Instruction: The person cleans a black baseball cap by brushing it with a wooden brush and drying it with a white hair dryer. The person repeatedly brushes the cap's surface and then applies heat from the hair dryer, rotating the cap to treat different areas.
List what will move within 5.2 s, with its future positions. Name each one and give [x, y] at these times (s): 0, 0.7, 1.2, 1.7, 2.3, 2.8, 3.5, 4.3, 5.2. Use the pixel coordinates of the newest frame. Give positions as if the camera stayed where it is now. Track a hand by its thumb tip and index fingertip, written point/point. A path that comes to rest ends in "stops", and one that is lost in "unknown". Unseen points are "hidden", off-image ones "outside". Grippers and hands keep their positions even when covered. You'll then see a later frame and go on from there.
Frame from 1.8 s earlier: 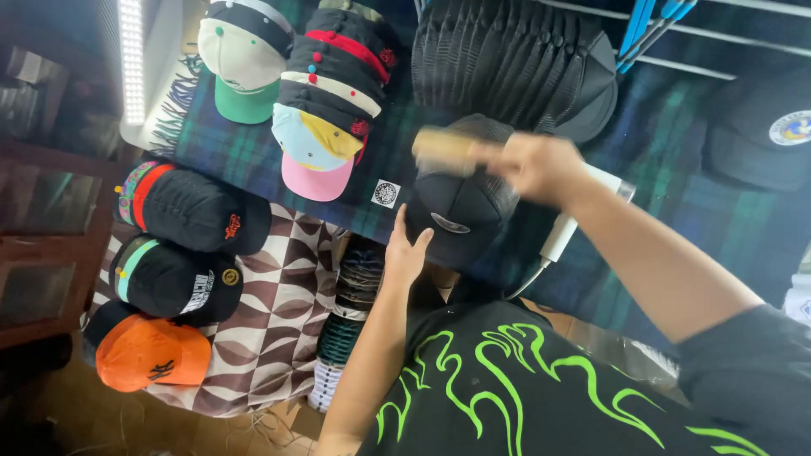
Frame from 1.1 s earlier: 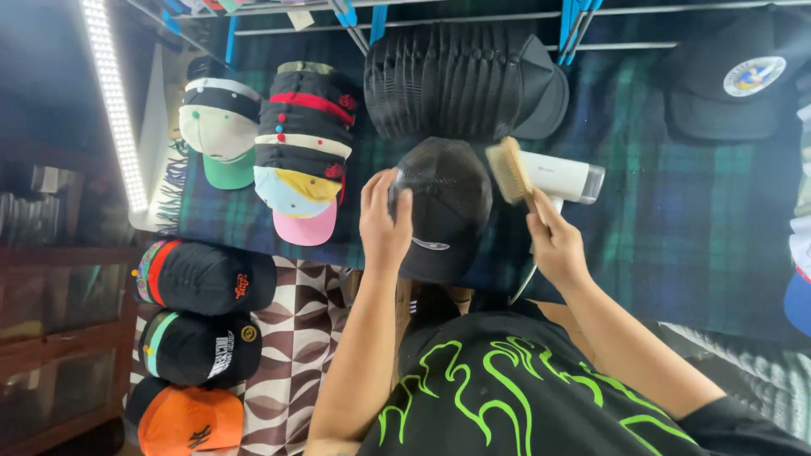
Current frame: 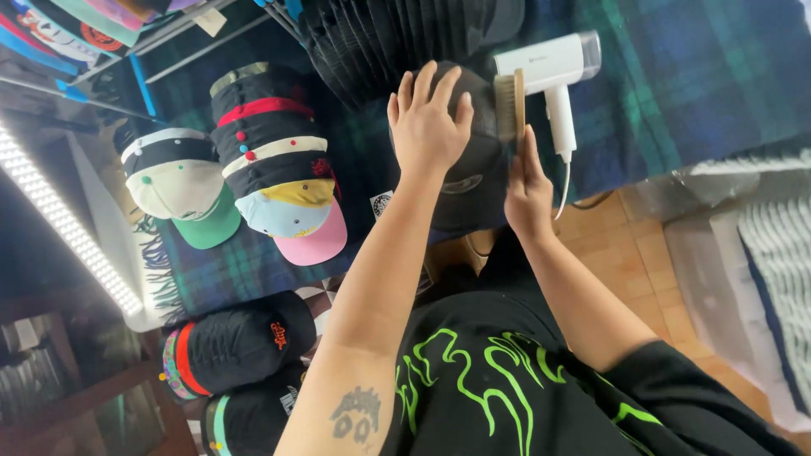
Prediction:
wooden brush: [514, 117] [519, 125] [498, 195] [467, 245] [497, 213] [457, 187] [431, 206] [411, 194] [376, 175]
left hand: [465, 97]/[458, 71] [463, 99]/[454, 73] [463, 98]/[454, 70] [447, 75]/[455, 64] [426, 62]/[449, 62] [406, 55]/[440, 64] [430, 61]/[447, 59] [459, 76]/[455, 63] [469, 97]/[451, 61]
right hand: [517, 162]/[531, 130] [521, 158]/[528, 128] [496, 236]/[508, 208] [486, 276]/[477, 256] [520, 247]/[510, 232] [485, 224]/[468, 204] [459, 241]/[437, 236] [413, 213]/[404, 189] [416, 212]/[424, 218]

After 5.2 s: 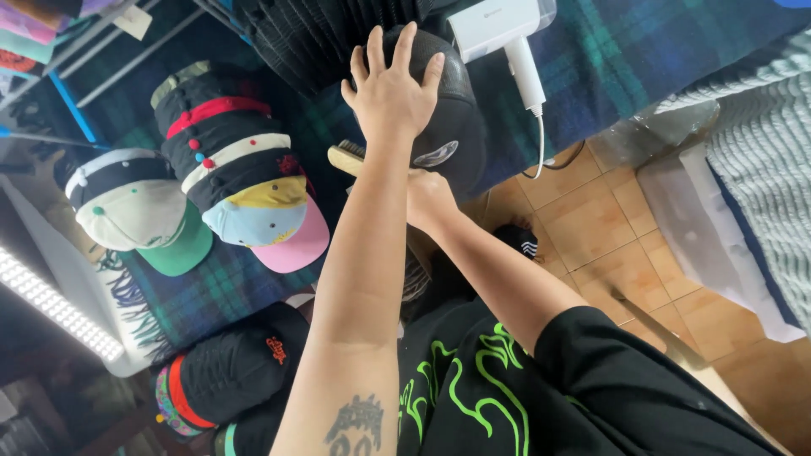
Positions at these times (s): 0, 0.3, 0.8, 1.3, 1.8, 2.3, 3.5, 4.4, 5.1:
wooden brush: [351, 162] [467, 210] [490, 142] [466, 233] [485, 50] [432, 124] [432, 193] [425, 160] [575, 109]
left hand: [436, 57]/[409, 23] [437, 58]/[410, 24] [435, 57]/[410, 26] [436, 57]/[411, 26] [414, 49]/[407, 27] [361, 16]/[406, 30] [377, 27]/[393, 14] [385, 32]/[403, 27] [433, 68]/[412, 36]
right hand: [399, 193]/[409, 199] [500, 228]/[488, 209] [487, 175]/[500, 147] [488, 263]/[480, 240] [494, 97]/[497, 65] [475, 156]/[457, 133] [464, 215]/[452, 199] [462, 178]/[455, 156] [583, 141]/[580, 135]

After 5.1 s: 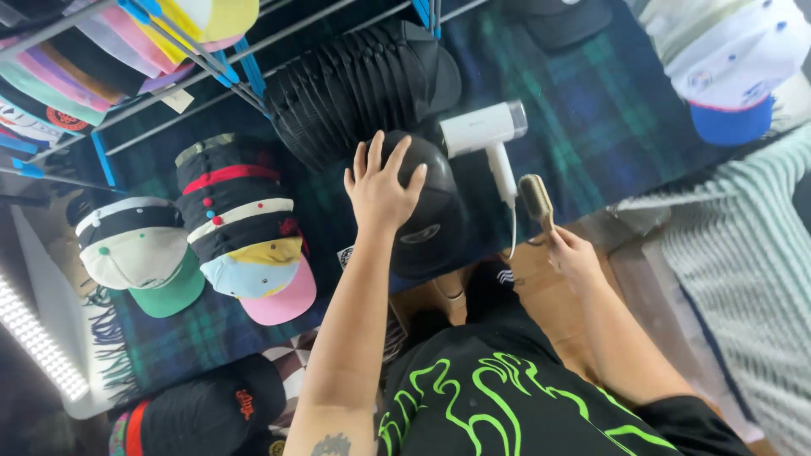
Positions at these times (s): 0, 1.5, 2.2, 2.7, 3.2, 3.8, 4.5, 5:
wooden brush: [540, 209] [544, 181] stops
white hair dryer: [487, 133] [398, 104] [315, 131] [287, 209] [288, 221] [330, 99] [402, 87] [456, 104]
left hand: [421, 169]/[407, 141] [364, 171]/[359, 162] [396, 205]/[352, 200] [387, 218]/[358, 225] [390, 229]/[373, 224] [379, 219]/[359, 216] [386, 159]/[375, 146] [388, 149]/[378, 137]
right hand: [549, 232]/[548, 226] [453, 138]/[429, 92] [353, 158]/[331, 122] [317, 215]/[302, 202] [306, 212]/[308, 208] [355, 107]/[341, 76] [446, 116]/[438, 81] [504, 147]/[492, 102]

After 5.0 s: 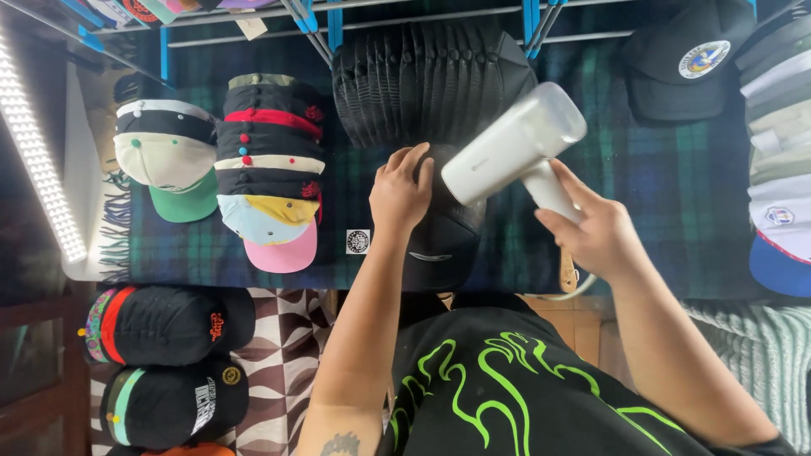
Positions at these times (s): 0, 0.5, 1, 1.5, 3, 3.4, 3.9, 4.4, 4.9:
white hair dryer: [517, 148] [528, 142] [547, 184] [544, 171] [542, 193] [527, 266] [489, 266] [445, 274] [430, 284]
left hand: [431, 163]/[427, 145] [433, 161]/[423, 147] [431, 158]/[422, 147] [428, 157]/[421, 149] [445, 193]/[459, 170] [442, 181]/[460, 168] [427, 171]/[464, 176] [420, 170]/[460, 179] [426, 172]/[462, 182]
right hand: [544, 215]/[553, 165] [556, 204]/[561, 156] [571, 232]/[574, 202] [568, 218]/[571, 189] [529, 258]/[562, 224] [499, 313]/[535, 297] [464, 333]/[503, 304] [433, 339]/[459, 309] [426, 341]/[450, 299]

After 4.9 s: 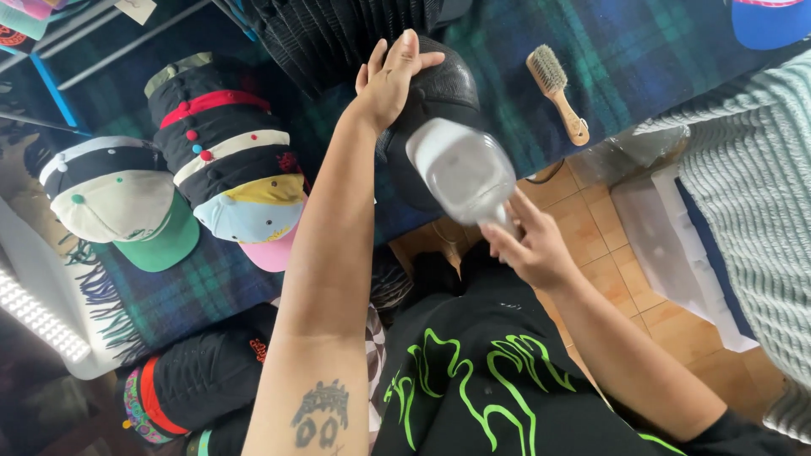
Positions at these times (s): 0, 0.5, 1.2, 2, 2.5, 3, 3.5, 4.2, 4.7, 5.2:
white hair dryer: [461, 172] [399, 201] [377, 214] [491, 194] [507, 172] [495, 190] [529, 143] [537, 150] [449, 221] [408, 235]
left hand: [409, 34]/[444, 54] [413, 39]/[445, 54] [429, 46]/[448, 52] [439, 47]/[426, 35] [434, 48]/[414, 37] [431, 50]/[410, 37] [428, 52]/[410, 39] [418, 62]/[405, 43] stops
right hand: [486, 228]/[488, 179] [433, 248]/[427, 226] [400, 246]/[404, 224] [539, 197]/[522, 170] [562, 148]/[530, 138] [550, 163]/[513, 154] [579, 151]/[556, 131] [539, 185]/[527, 195] [462, 266]/[460, 257] [424, 262]/[426, 240]

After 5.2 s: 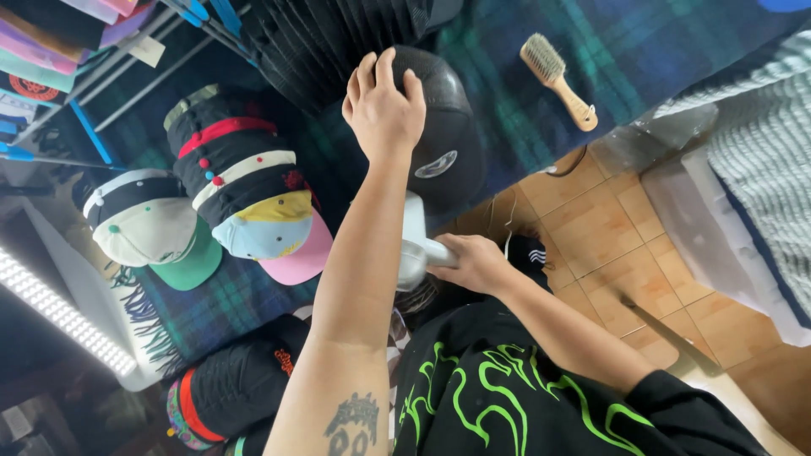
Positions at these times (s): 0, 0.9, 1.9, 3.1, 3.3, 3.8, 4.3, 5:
black mesh baseball cap: [441, 133] [441, 133] [441, 133] [436, 147] [446, 177] [456, 168] [469, 158] [561, 48]
white hair dryer: [413, 243] [505, 66] [495, 39] [472, 35] stops
left hand: [408, 74]/[390, 51] [391, 86]/[381, 62] [371, 149]/[358, 145] [406, 198]/[363, 121] [409, 233]/[365, 131] [430, 228]/[390, 129] [425, 163]/[430, 170] [544, 38]/[545, 22]
right hand: [429, 269]/[432, 246] [506, 105]/[503, 114] [504, 96]/[517, 67] [499, 87]/[488, 50] [500, 85]/[484, 104] [477, 46]/[479, 83] [563, 0]/[514, 32] [618, 44]/[623, 21]

